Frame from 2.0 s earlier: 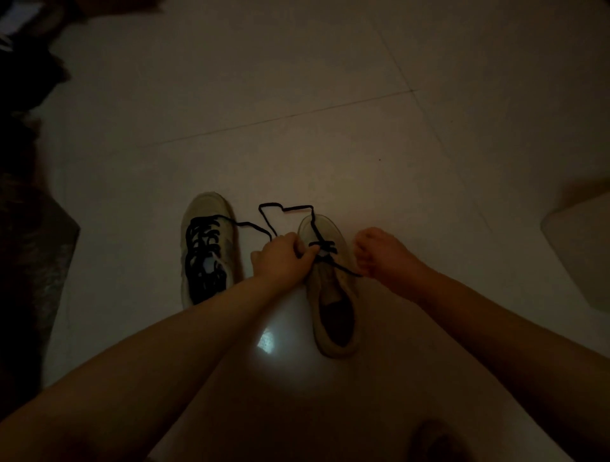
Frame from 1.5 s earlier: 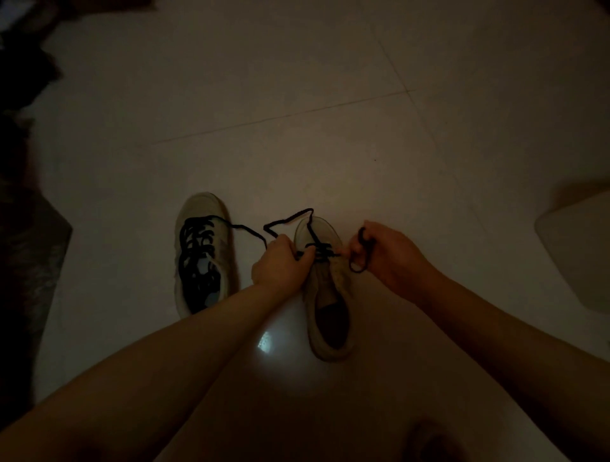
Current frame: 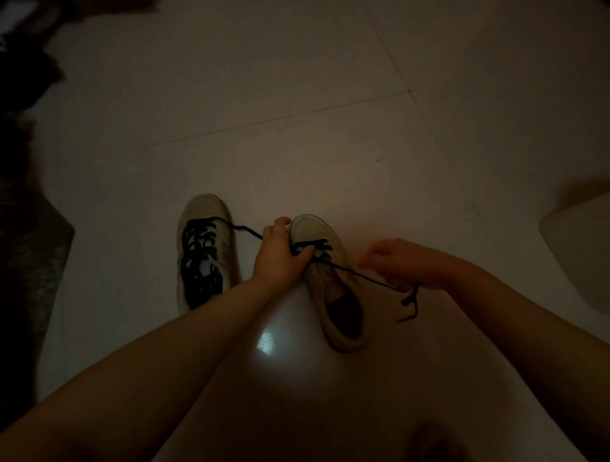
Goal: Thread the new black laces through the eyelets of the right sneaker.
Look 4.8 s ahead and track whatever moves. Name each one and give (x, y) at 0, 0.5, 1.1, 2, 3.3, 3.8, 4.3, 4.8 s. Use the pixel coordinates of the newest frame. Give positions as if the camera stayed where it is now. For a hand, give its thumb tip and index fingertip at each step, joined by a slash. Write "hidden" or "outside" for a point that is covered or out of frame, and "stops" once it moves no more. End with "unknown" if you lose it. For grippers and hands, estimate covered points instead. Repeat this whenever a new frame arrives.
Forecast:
black shoelace: (332, 263) (339, 263) (341, 271) (353, 237) (357, 238) (353, 242) (339, 245) (337, 245)
left hand: (311, 246)/(291, 220) (309, 245)/(297, 228) (311, 243)/(304, 227) (347, 266)/(343, 245) (356, 251)/(357, 260) (357, 252)/(352, 262) (326, 254)/(324, 258) (328, 255)/(326, 254)
right hand: (354, 257)/(363, 272) (386, 272)/(398, 285) (359, 271)/(392, 278) (368, 201)/(360, 210) (373, 203)/(360, 224) (364, 215)/(354, 227) (355, 247)/(353, 238) (347, 255)/(346, 248)

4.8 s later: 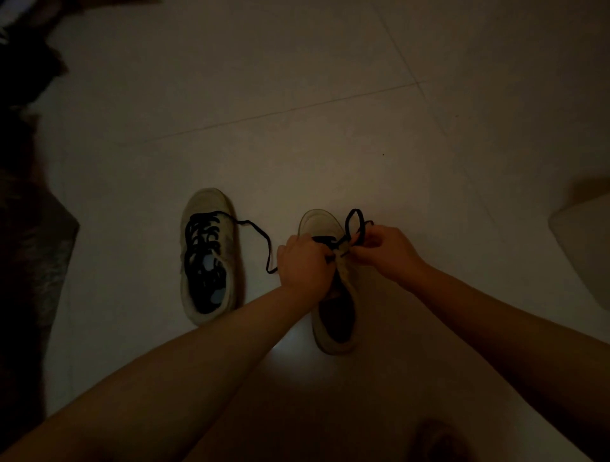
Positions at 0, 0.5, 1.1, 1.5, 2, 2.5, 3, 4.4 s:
black shoelace: (341, 240) (337, 242) (320, 251) (330, 250) (318, 247) (321, 248) (310, 247) (304, 260)
left hand: (332, 251)/(331, 250) (329, 259)/(331, 258) (231, 204)/(227, 204) (331, 258)/(328, 243) (257, 209)/(250, 207) (316, 245)/(317, 232) (233, 227)/(240, 210) (303, 242)/(292, 252)
right hand: (351, 251)/(350, 243) (330, 255)/(340, 249) (337, 251)/(347, 246) (334, 252)/(346, 245) (337, 254)/(349, 244) (333, 254)/(343, 247) (330, 261)/(342, 247) (314, 271)/(319, 265)

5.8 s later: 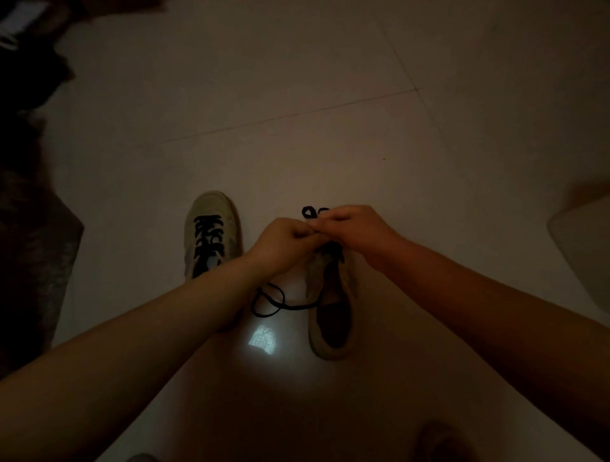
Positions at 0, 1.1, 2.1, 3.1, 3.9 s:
beige sneaker: (332, 287) (329, 286) (333, 287) (314, 281) (305, 276)
left hand: (323, 233)/(321, 247) (311, 252)/(306, 257) (339, 260)/(333, 242) (303, 251)/(299, 232) (289, 251)/(283, 214)
right hand: (310, 222)/(309, 222) (317, 259)/(313, 258) (348, 242)/(333, 254) (390, 214)/(403, 232) (395, 206)/(416, 225)

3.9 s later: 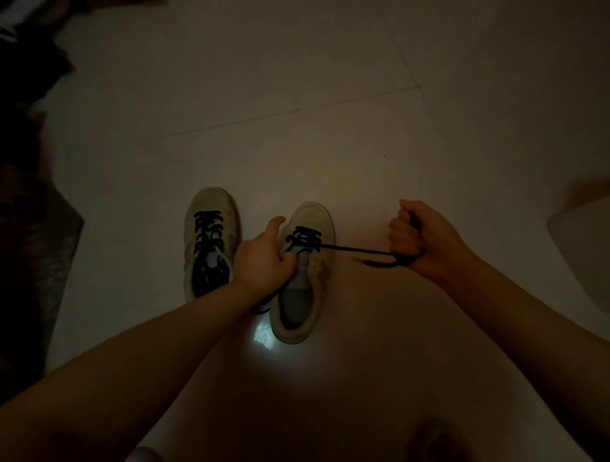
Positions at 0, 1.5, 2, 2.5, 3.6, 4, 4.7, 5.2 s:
beige sneaker: (304, 272) (311, 281) (311, 281) (311, 281) (311, 281) (306, 284) stops
black shoelace: (324, 246) (335, 237) (334, 250) (320, 247) (310, 245) (316, 249) (323, 250) (328, 247)
left hand: (289, 247)/(283, 210) (353, 279)/(345, 283) (345, 285)/(345, 261) (327, 234)/(323, 245) (265, 158)/(266, 163) (315, 240)/(312, 232) (316, 256)/(310, 257) (318, 256)/(320, 256)
right hand: (395, 203)/(416, 223) (377, 174)/(375, 178) (371, 218)/(378, 221) (324, 247)/(321, 242) (314, 268)/(309, 266) (306, 271)/(320, 268) (320, 269)/(317, 268) (324, 272)/(327, 266)

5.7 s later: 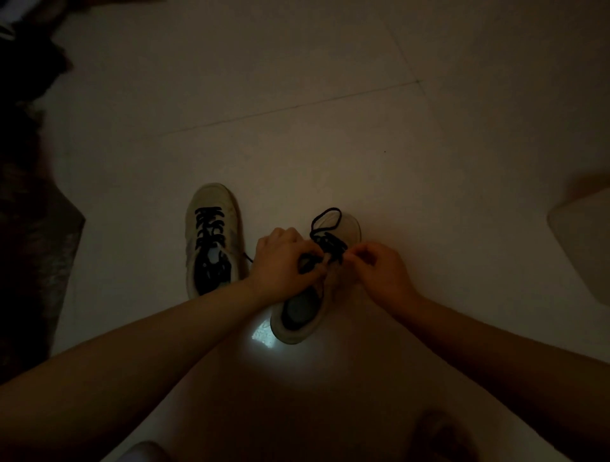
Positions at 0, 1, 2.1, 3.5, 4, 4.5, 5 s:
beige sneaker: (314, 278) (314, 268) (306, 270) (306, 270) (299, 267) (305, 269) (307, 269)
black shoelace: (329, 242) (335, 248) (323, 253) (322, 248) (316, 243) (320, 242) (329, 239)
left hand: (323, 264)/(320, 250) (295, 254)/(287, 259) (305, 261)/(299, 265) (312, 240)/(306, 244) (309, 245)/(301, 241) (309, 254)/(308, 238) (309, 252)/(310, 237)
right hand: (344, 253)/(343, 255) (404, 202)/(415, 220) (356, 247)/(352, 240) (320, 235)/(315, 231) (311, 234)/(321, 237) (334, 209)/(320, 219) (405, 148)/(383, 167)

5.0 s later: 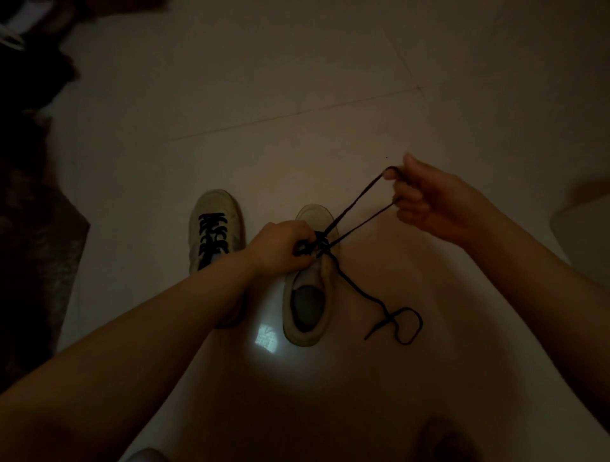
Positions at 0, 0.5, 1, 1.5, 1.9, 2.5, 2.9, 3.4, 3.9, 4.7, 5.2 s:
black shoelace: (332, 245) (336, 242) (338, 242) (339, 247) (332, 247) (328, 248) (326, 249) (325, 251) (318, 242) (324, 250) (320, 246)
left hand: (312, 258)/(312, 242) (316, 207)/(321, 219) (339, 208)/(341, 216) (311, 286)/(308, 253) (301, 277)/(305, 259) (305, 264)/(306, 250) (317, 262)/(311, 241) (306, 244)/(306, 243) (297, 235)/(300, 252) (301, 250)/(293, 249) (232, 234)/(229, 226)
right hand: (407, 156)/(385, 174) (418, 182)/(414, 187) (414, 173)/(436, 159) (350, 217)/(351, 224) (330, 227)/(331, 232) (327, 238)/(325, 237) (321, 242)/(321, 240) (319, 243)/(319, 241) (314, 257)/(318, 250) (329, 267)/(351, 256) (351, 274)/(354, 278)

